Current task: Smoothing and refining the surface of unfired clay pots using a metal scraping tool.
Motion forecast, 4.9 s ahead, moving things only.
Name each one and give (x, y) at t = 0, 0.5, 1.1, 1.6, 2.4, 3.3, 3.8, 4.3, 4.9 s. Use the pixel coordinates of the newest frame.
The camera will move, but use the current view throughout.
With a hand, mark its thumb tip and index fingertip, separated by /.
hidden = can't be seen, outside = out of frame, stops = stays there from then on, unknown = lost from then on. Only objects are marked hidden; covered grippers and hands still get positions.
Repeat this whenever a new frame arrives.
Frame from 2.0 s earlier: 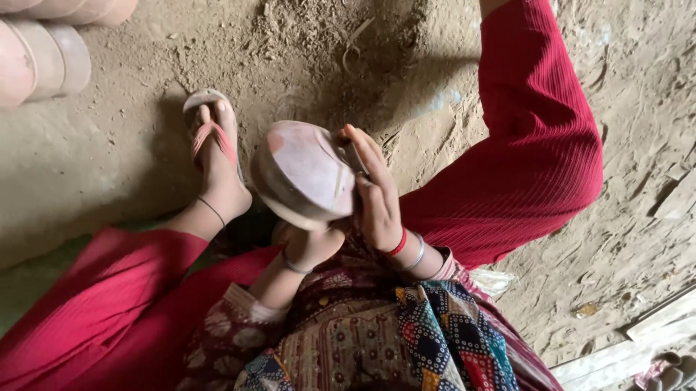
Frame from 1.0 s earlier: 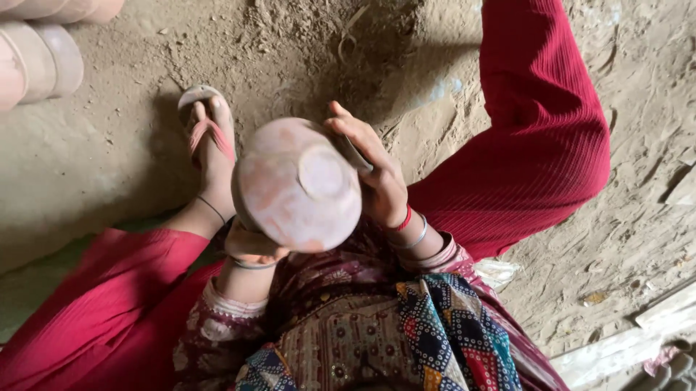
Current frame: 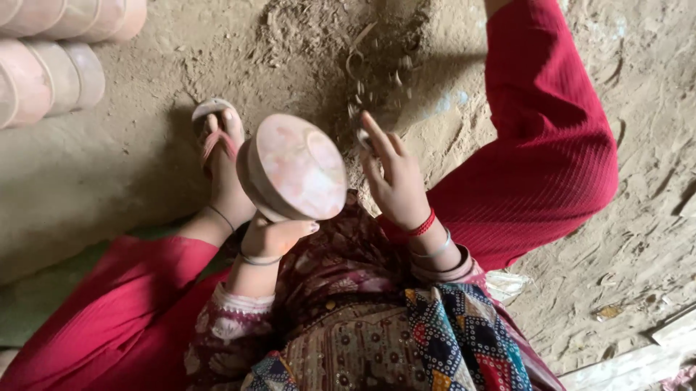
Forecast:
small unfired clay pot: (293, 169) (332, 193) (327, 162) (304, 170) (298, 155) (350, 178) (334, 166) (311, 164) (352, 179)
metal ring scraper: (364, 137) (336, 134) (367, 129) (346, 135) (357, 194) (376, 174) (386, 164) (348, 195) hidden
left hand: (308, 225)/(300, 161) (338, 258)/(356, 234) (297, 174)/(297, 160) (247, 168)/(271, 142) (280, 175)/(287, 192) (369, 225)/(346, 227) (323, 184)/(346, 178) (288, 235)/(319, 173) (365, 213)/(346, 226)
right hand: (365, 154)/(367, 114) (352, 139)/(323, 115) (391, 132)/(375, 88) (349, 156)/(338, 110) (354, 211)/(378, 153) (388, 137)/(358, 133) (389, 166)/(391, 119) (327, 204)/(348, 170) (353, 136)/(347, 130)

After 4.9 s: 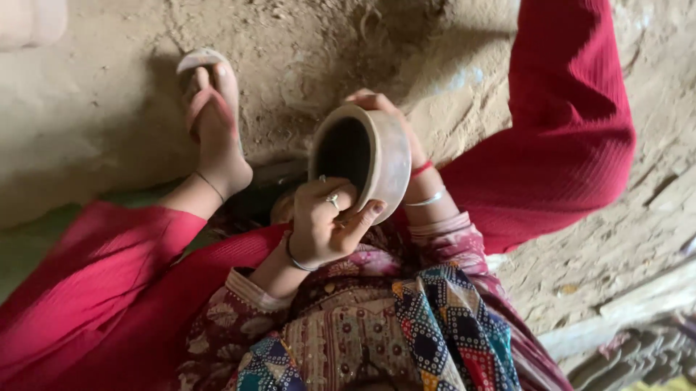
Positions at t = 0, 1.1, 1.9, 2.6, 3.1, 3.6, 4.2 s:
small unfired clay pot: (360, 161) (339, 167) (319, 153) (347, 154) (332, 151) (324, 150) (350, 161)
metal ring scraper: hidden (411, 176) (370, 191) (360, 99) (405, 125) (374, 188) hidden
left hand: (375, 200)/(351, 211) (316, 162)/(314, 196) (319, 159)/(321, 188) (370, 184)/(355, 199) (360, 171)/(349, 195) (336, 173)/(342, 193) (375, 213)/(371, 205)
right hand: (364, 112)/(355, 105) (398, 203)/(390, 173) (354, 209)/(349, 176) (375, 100)/(349, 85) (435, 125)/(403, 110) (355, 200)/(358, 178) (400, 113)/(376, 107)

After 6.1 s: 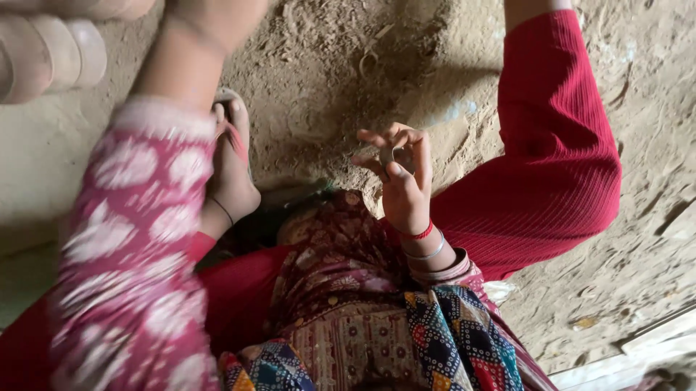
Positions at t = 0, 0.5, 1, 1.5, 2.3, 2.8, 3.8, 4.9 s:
small unfired clay pot: hidden hidden hidden hidden (313, 102) (317, 117) (315, 125) (336, 117)
metal ring scraper: (393, 159) (366, 159) (375, 148) (365, 146) hidden hidden hidden hidden
right hand: (392, 163)/(394, 142) (372, 171)/(376, 144) (381, 159)/(371, 135) (372, 154)/(363, 128) (359, 133)/(352, 114) (331, 102)/(327, 74) (298, 103)/(288, 82) (286, 141)/(273, 131)

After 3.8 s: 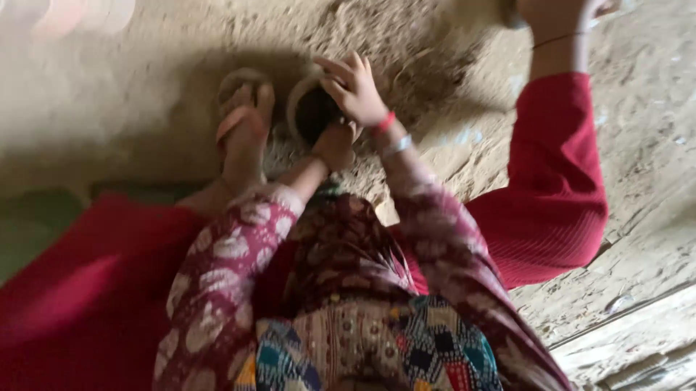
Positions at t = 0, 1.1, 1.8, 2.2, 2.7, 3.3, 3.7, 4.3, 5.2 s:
small unfired clay pot: (319, 110) (343, 108) (393, 187) (375, 181) (361, 172) (372, 180) (374, 173) (387, 194) (375, 189)
metal ring scraper: hidden hidden hidden (409, 217) (386, 212) (392, 227) (412, 222) stops
left hand: (347, 151)/(351, 134) (350, 152)/(350, 140) (392, 199)/(374, 209) (373, 185)/(360, 212) (355, 171)/(342, 204) (333, 167)/(334, 166) (341, 164)/(339, 165) (362, 196)/(348, 211) (376, 203)/(347, 222)
right hand: (325, 84)/(319, 59) (302, 117)/(289, 104) (445, 156)/(432, 119) (390, 226)/(417, 181) (362, 231)/(398, 179) (362, 242)/(397, 194) (389, 225)/(415, 189) (425, 186)/(394, 157) (388, 237)/(418, 192)

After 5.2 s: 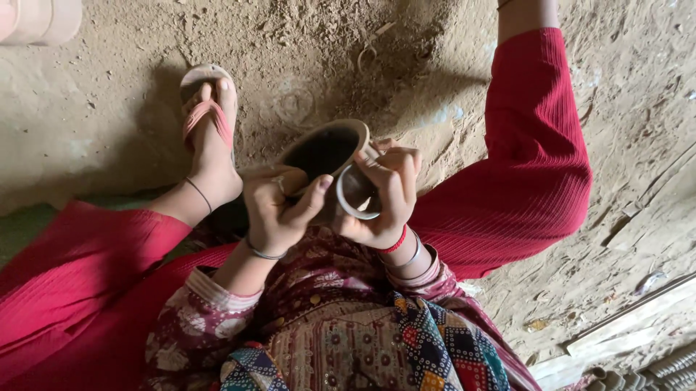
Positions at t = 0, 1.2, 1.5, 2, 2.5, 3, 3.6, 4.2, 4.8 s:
small unfired clay pot: (324, 161) (324, 166) (321, 165) (323, 166) (310, 160) (331, 166) (322, 188) (324, 173) (326, 178)
metal ring scraper: (360, 191) (357, 206) (364, 184) (358, 186) (374, 200) (399, 138) (384, 151) (376, 159) (369, 147)
left hand: (325, 175)/(302, 199) (271, 143)/(295, 157) (309, 166)/(302, 196) (321, 177)/(300, 198) (272, 150)/(275, 187) (319, 210)/(323, 169) (298, 247)/(304, 168) (344, 232)/(334, 163) (343, 223)/(357, 208)
right hand: (336, 208)/(362, 156) (333, 213)/(359, 169) (343, 196)/(365, 147) (332, 194)/(357, 151) (367, 200)/(371, 166) (420, 149)/(395, 107) (408, 170)/(360, 128) (388, 174)/(361, 136) (388, 163)/(355, 119)

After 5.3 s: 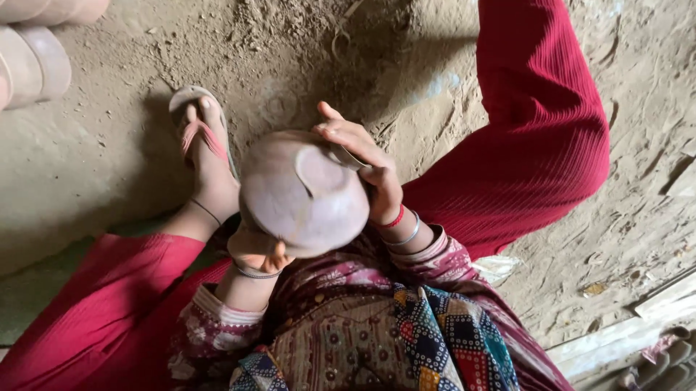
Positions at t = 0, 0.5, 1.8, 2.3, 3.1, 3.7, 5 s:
small unfired clay pot: (304, 193) (292, 179) (317, 188) (291, 178) (313, 187) (336, 174) outside
metal ring scraper: (348, 156) (339, 150) (363, 153) (351, 170) (326, 188) (347, 116) (319, 134)
left hand: (290, 242)/(279, 165) (339, 209)/(342, 179) (333, 243)/(318, 162) (337, 214)/(327, 174) (329, 229)/(338, 203) (349, 234)/(344, 223) (255, 26)/(241, 35)
right hand: (389, 165)/(325, 133) (353, 169)/(324, 125) (383, 163)/(339, 137) (376, 179)/(341, 132) (341, 197)/(307, 161) (371, 114)/(331, 95) (340, 124)/(315, 104)

